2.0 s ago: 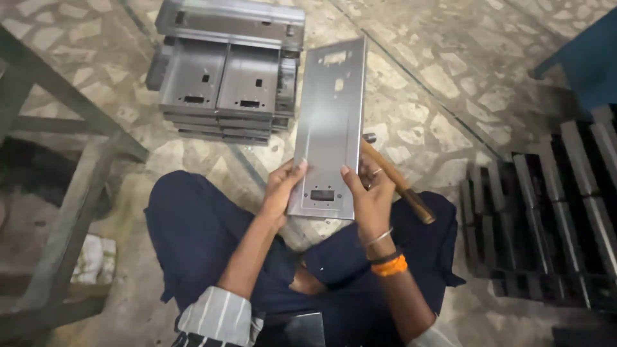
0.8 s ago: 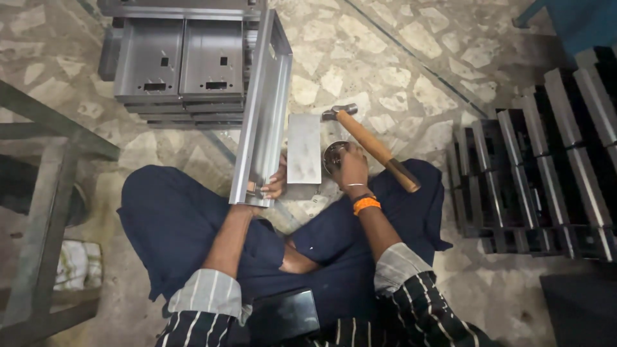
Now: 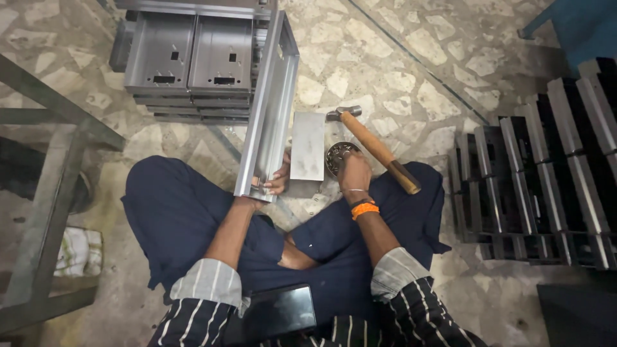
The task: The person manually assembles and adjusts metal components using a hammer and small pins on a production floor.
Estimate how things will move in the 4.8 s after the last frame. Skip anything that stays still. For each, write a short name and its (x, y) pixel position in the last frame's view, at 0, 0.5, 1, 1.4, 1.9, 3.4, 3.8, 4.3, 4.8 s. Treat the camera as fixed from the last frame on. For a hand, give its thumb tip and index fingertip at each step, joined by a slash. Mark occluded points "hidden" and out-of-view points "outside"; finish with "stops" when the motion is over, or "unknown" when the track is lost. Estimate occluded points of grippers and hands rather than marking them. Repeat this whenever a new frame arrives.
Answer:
long grey metal panel with cutouts: (269, 108) (272, 107) (272, 111) (271, 109) (275, 109) (310, 115) stops
left hand: (260, 165)/(287, 161) (268, 155)/(289, 163) (269, 155)/(290, 165) (263, 153)/(288, 163) (267, 153)/(292, 162) (289, 146)/(292, 154) (290, 145)/(292, 155) (290, 144)/(293, 153) (288, 143)/(290, 148)
right hand: (344, 163)/(342, 158) (341, 159)/(343, 156) (308, 181)/(309, 176) (328, 179)/(332, 171) (323, 180)/(327, 165) (326, 185)/(326, 172) (328, 186)/(328, 171) (328, 185)/(327, 173) (330, 186)/(326, 177)

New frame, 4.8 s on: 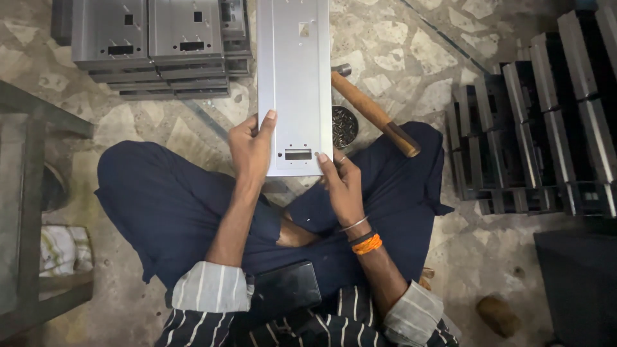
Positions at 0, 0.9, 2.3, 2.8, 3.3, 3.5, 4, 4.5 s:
wooden-handled hammer: (371, 109) (371, 109) (347, 173) (329, 177) (323, 174) (330, 163) (346, 173) (356, 154)
right hand: (322, 157)/(318, 148) (324, 155)/(317, 146) (340, 199)/(355, 191) (323, 201)/(346, 194) (320, 198)/(342, 192) (326, 187)/(349, 178) (339, 197)/(362, 190) (356, 188)/(377, 169)

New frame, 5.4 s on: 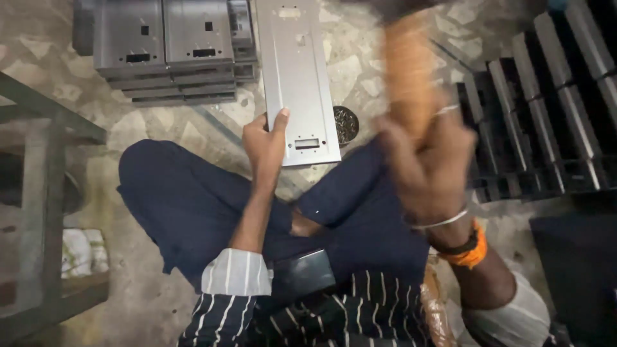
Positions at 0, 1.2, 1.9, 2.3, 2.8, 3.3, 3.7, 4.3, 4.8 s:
long grey metal panel with cutouts: (296, 82) (293, 86) (292, 79) (283, 30) (355, 113) (351, 82) (285, 70) (250, 108) (249, 115)
wooden-handled hammer: (410, 82) (371, 107) (382, 107) stops
left hand: (285, 111)/(281, 116) (282, 114)/(280, 119) (282, 111)/(283, 121) (255, 125)/(310, 106) (341, 129)/(341, 108) (334, 119)/(329, 94) (255, 97)/(275, 83) (249, 127)/(279, 122) (246, 137)/(279, 129)
right hand: (365, 130)/(380, 117) (361, 112)/(370, 98) (314, 80)/(319, 78) (349, 67)/(349, 20) (386, 134)/(382, 119) (386, 171)/(335, 176) (330, 148)/(336, 102) (344, 134)/(340, 131) (337, 138)/(343, 122)

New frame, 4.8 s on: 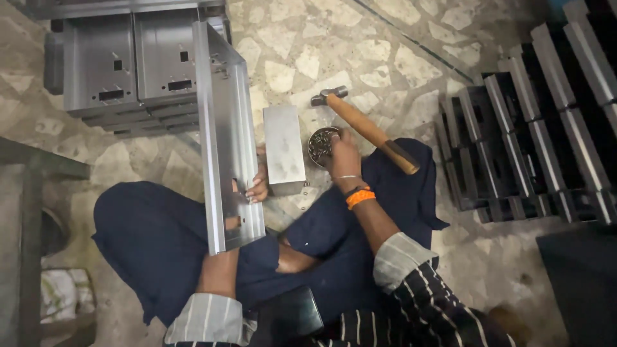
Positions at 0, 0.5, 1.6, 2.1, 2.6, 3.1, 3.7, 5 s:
long grey metal panel with cutouts: (228, 137) (226, 134) (235, 129) (238, 129) (238, 128) (238, 131) (235, 133) (285, 97)
left hand: (226, 160)/(260, 151) (226, 164)/(255, 160) (235, 157)/(265, 145) (238, 156)/(267, 145) (238, 155)/(267, 146) (236, 158)/(269, 147) (238, 158)/(268, 147) (281, 116)/(271, 94)
right hand: (324, 156)/(330, 139) (322, 150)/(320, 145) (311, 158)/(305, 151) (292, 174)/(283, 173) (308, 184)/(320, 180) (307, 177)/(303, 170) (306, 180)/(300, 162) (317, 187)/(316, 175)

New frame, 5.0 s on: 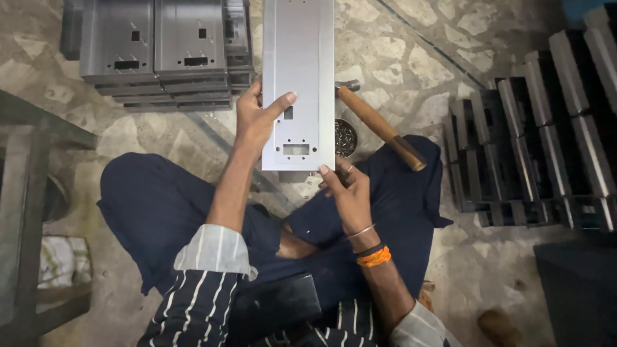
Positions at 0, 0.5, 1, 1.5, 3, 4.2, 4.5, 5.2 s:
wooden-handled hammer: (377, 124) (377, 124) (377, 124) (377, 124) (373, 123) (364, 176) (395, 132) (480, 138)
left hand: (293, 96)/(285, 76) (292, 96)/(282, 77) (293, 94)/(283, 77) (292, 96)/(284, 80) (291, 106)/(282, 90) (297, 98)/(290, 84) stops
right hand: (323, 170)/(323, 160) (323, 169)/(323, 158) (324, 167)/(325, 156) (324, 169)/(325, 156) (360, 122)/(367, 114) (348, 199)/(361, 186) (370, 177)/(398, 180) (411, 171)/(415, 165)

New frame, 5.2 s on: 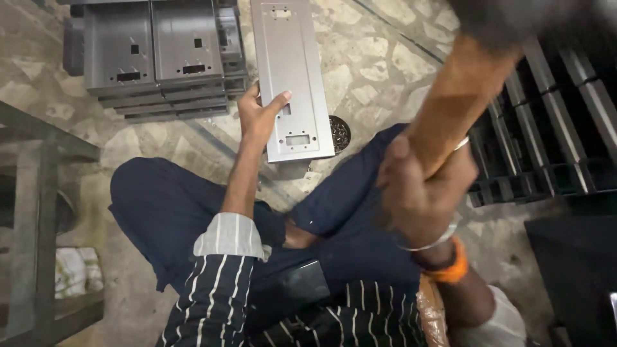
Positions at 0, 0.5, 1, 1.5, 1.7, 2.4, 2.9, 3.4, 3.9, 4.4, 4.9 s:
long grey metal panel with cutouts: (291, 79) (293, 80) (293, 85) (292, 76) (292, 74) (220, 102) (221, 114) (225, 114) (230, 112) (232, 109) (229, 114)
wooden-handled hammer: (458, 101) (429, 95) (357, 144) (369, 119) (368, 123) (366, 115) stops
left hand: (287, 96)/(279, 83) (288, 97)/(279, 83) (290, 99)/(281, 85) (290, 96)/(280, 84) (290, 96)/(279, 85) (238, 145)/(258, 109) (235, 149)/(257, 136) (237, 147)/(260, 132) (236, 140)/(261, 135) stops
right hand: (399, 140)/(404, 136) (374, 142)/(384, 136) (349, 163)/(368, 171) (374, 131)/(370, 114) (359, 125)/(359, 114) (337, 110)/(333, 102) (334, 130)/(335, 124) (327, 128)/(326, 125) (326, 123)/(322, 119) (308, 140)/(307, 135) (288, 145)/(280, 138)

